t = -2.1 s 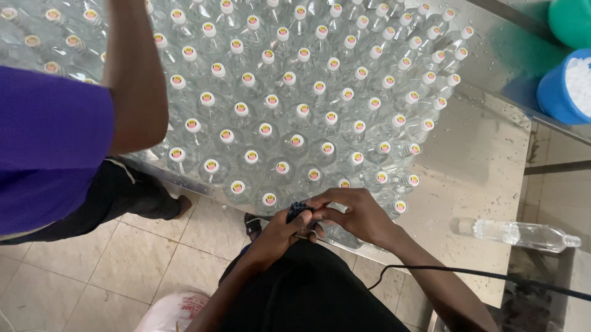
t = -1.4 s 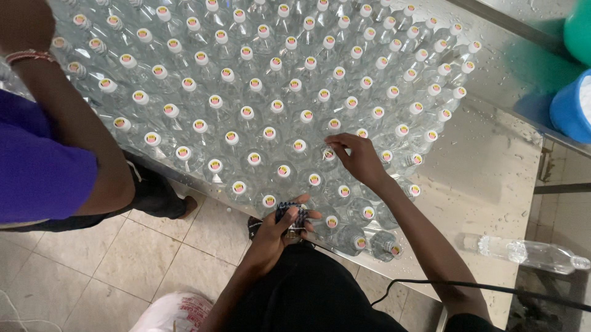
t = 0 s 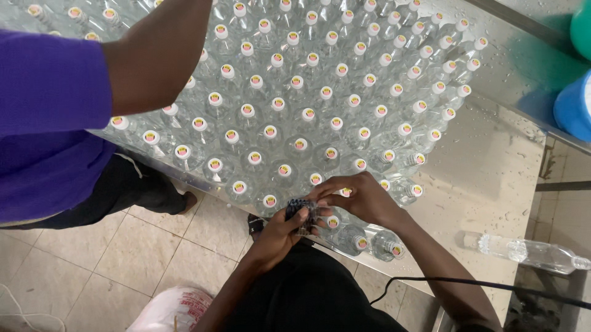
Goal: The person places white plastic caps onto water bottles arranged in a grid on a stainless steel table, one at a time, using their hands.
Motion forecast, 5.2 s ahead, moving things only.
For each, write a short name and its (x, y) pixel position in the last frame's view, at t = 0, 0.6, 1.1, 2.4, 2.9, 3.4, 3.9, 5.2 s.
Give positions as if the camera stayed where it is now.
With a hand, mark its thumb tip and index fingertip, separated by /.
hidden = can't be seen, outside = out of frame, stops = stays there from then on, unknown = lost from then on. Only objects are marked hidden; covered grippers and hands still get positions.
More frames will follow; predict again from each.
bundle of dark printed plastic neck seals: (301, 214) (293, 215) (300, 212) (293, 222) (295, 221) (291, 223) (298, 221) (330, 236)
clear printed plastic neck seal: (313, 202) (365, 131) stops
left hand: (307, 209)/(320, 199) (297, 208)/(308, 194) (304, 206)/(315, 191) (295, 217)/(308, 201) (299, 215)/(311, 201) (294, 216)/(306, 202) (302, 217)/(313, 197) (337, 231)/(344, 214)
right hand: (319, 204)/(310, 194) (368, 132)/(363, 123) (361, 144)/(362, 122) (389, 102)/(382, 97) (379, 110)/(383, 110) (377, 114)/(371, 109) (346, 176)/(340, 161) (419, 119)/(411, 114)

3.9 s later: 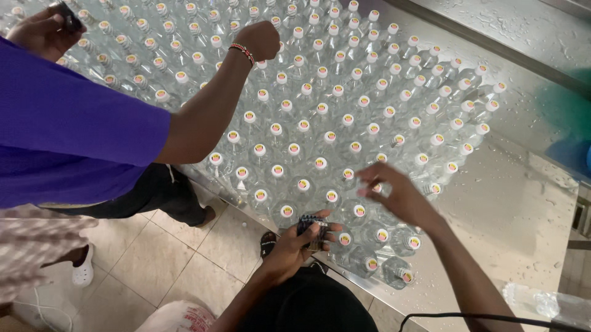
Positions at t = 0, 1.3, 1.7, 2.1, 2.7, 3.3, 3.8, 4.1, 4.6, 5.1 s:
bundle of dark printed plastic neck seals: (312, 231) (341, 248) (340, 247) (334, 246) (332, 243) (285, 245) (264, 245) (270, 253) (326, 286) (275, 271)
clear printed plastic neck seal: hidden hidden hidden hidden (341, 234) (302, 182) stops
left hand: (316, 225)/(328, 211) (348, 243)/(356, 230) (347, 241)/(354, 228) (339, 239)/(348, 228) (339, 243)/(352, 235) (287, 239)/(301, 226) (263, 237)/(278, 225) (264, 248)/(285, 228) (324, 281)/(341, 256) (271, 263)/(290, 245)
right hand: (361, 193)/(356, 179) (435, 149)/(428, 144) (424, 162)/(430, 163) (423, 166)/(431, 154) (345, 240)/(342, 232) (311, 183)/(306, 178) (303, 189)/(305, 180) (303, 192)/(305, 186) (309, 193)/(307, 176) (306, 194)/(296, 178)

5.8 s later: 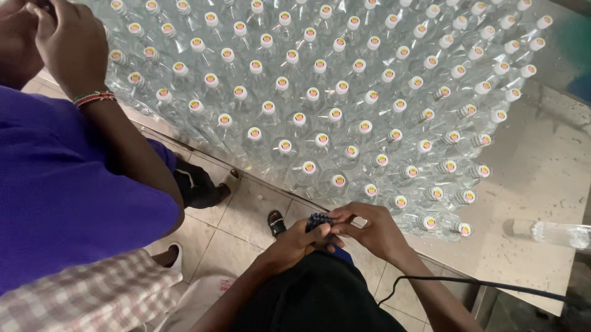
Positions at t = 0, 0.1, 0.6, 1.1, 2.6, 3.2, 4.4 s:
bundle of dark printed plastic neck seals: (319, 224) (318, 222) (297, 215) (285, 213) (268, 205) (273, 206) (287, 201)
clear printed plastic neck seal: (329, 220) (329, 219) (340, 172) (339, 179) hidden hidden hidden
left hand: (328, 225)/(343, 226) (327, 226)/(340, 218) (299, 207)/(312, 197) (288, 206)/(302, 196) (270, 197)/(283, 186) (276, 196)/(289, 186) (288, 190)/(302, 180)
right hand: (332, 228)/(330, 216) (333, 226)/(331, 212) (342, 170)/(335, 164) (337, 189)/(344, 178) (306, 160)/(299, 153) (307, 176)/(310, 165) (316, 128)/(314, 120)

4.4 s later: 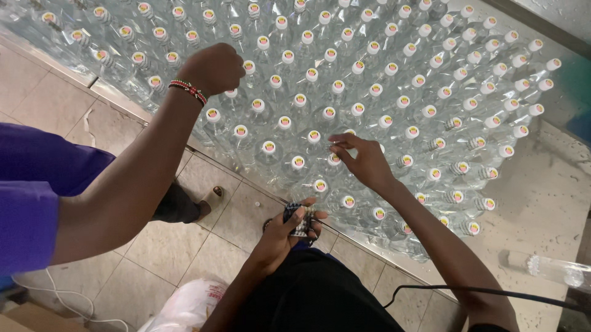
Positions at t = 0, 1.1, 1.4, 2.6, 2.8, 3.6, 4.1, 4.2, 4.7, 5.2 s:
bundle of dark printed plastic neck seals: (298, 219) (313, 221) (330, 222) (337, 219) (335, 219) (336, 217) (338, 219) (337, 219) (347, 215) (344, 215)
clear printed plastic neck seal: hidden hidden (342, 217) (390, 129) (381, 144) (382, 148) (381, 150) (381, 150) (381, 150) hidden
left hand: (301, 209)/(314, 199) (318, 212)/(331, 203) (342, 221)/(354, 215) (346, 213)/(356, 204) (342, 212)/(354, 208) (344, 210)/(354, 205) (347, 213)/(359, 219) (344, 212)/(354, 212) (355, 210)/(368, 201) (351, 209)/(363, 200)
right hand: (332, 150)/(330, 142) (332, 193)/(327, 179) (346, 223)/(340, 212) (395, 129)/(390, 123) (385, 139)/(378, 134) (377, 159)/(382, 139) (381, 164)/(380, 155) (382, 162)/(379, 154) (374, 205)/(373, 187) (376, 176)/(374, 163)

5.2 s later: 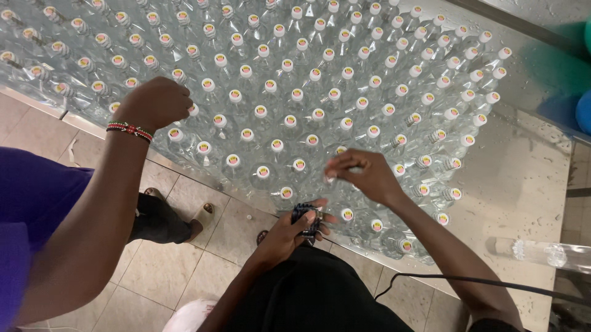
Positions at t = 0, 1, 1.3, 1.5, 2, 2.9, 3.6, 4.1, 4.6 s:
bundle of dark printed plastic neck seals: (307, 219) (286, 223) (290, 221) (295, 216) (340, 212) (328, 222) (312, 213) (300, 203) (304, 197)
clear printed plastic neck seal: (329, 176) (310, 136) (310, 138) (310, 138) hidden hidden hidden hidden hidden
clear printed plastic neck seal: hidden hidden hidden hidden (350, 205) (379, 126) stops
left hand: (312, 213)/(325, 202) (290, 213)/(304, 202) (292, 213)/(307, 200) (299, 207)/(316, 202) (350, 209)/(362, 213) (332, 212)/(340, 202) (317, 204)/(327, 194) (305, 193)/(317, 185) (312, 192)/(327, 196)
right hand: (333, 178)/(329, 165) (313, 146)/(306, 127) (313, 154)/(302, 132) (305, 208)/(299, 193) (351, 209)/(347, 201) (379, 125)/(374, 122) (376, 133)/(377, 131) (368, 133)/(375, 118) (312, 192)/(314, 180)

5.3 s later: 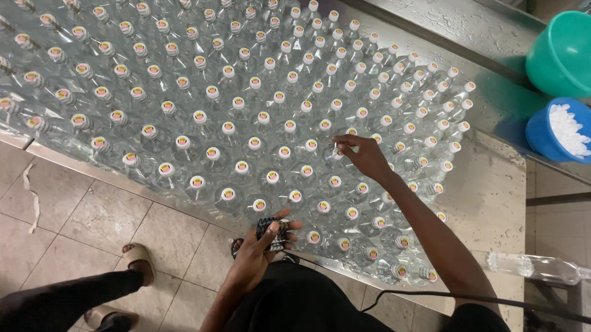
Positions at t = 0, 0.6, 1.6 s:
bundle of dark printed plastic neck seals: (272, 233) (280, 235) (288, 247)
left hand: (275, 224)/(287, 211) (282, 227)/(294, 214) (293, 239)/(307, 229)
right hand: (339, 146)/(333, 139) (337, 161)/(342, 154) (303, 234)/(296, 228)

